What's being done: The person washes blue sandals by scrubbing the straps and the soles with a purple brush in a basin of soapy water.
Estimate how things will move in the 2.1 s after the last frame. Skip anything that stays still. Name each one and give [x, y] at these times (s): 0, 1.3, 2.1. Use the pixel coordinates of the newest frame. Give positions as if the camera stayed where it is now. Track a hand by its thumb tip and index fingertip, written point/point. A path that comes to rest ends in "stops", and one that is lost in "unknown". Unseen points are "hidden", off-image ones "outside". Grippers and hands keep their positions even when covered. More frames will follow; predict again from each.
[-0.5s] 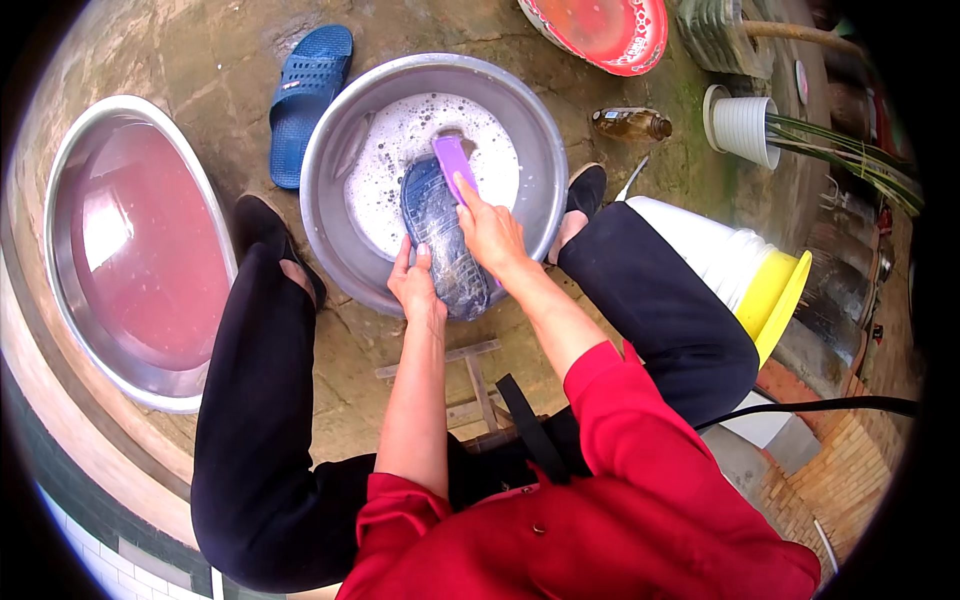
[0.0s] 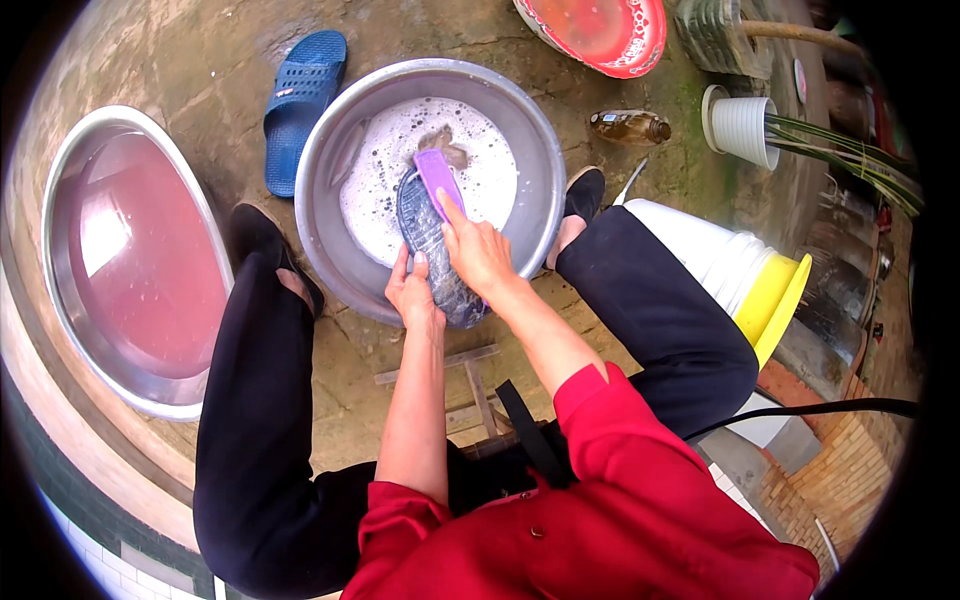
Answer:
purple scrub brush: [441, 184] [428, 208] [470, 211]
right hand: [451, 231]/[446, 192] [444, 259]/[435, 220] [476, 265]/[476, 224]

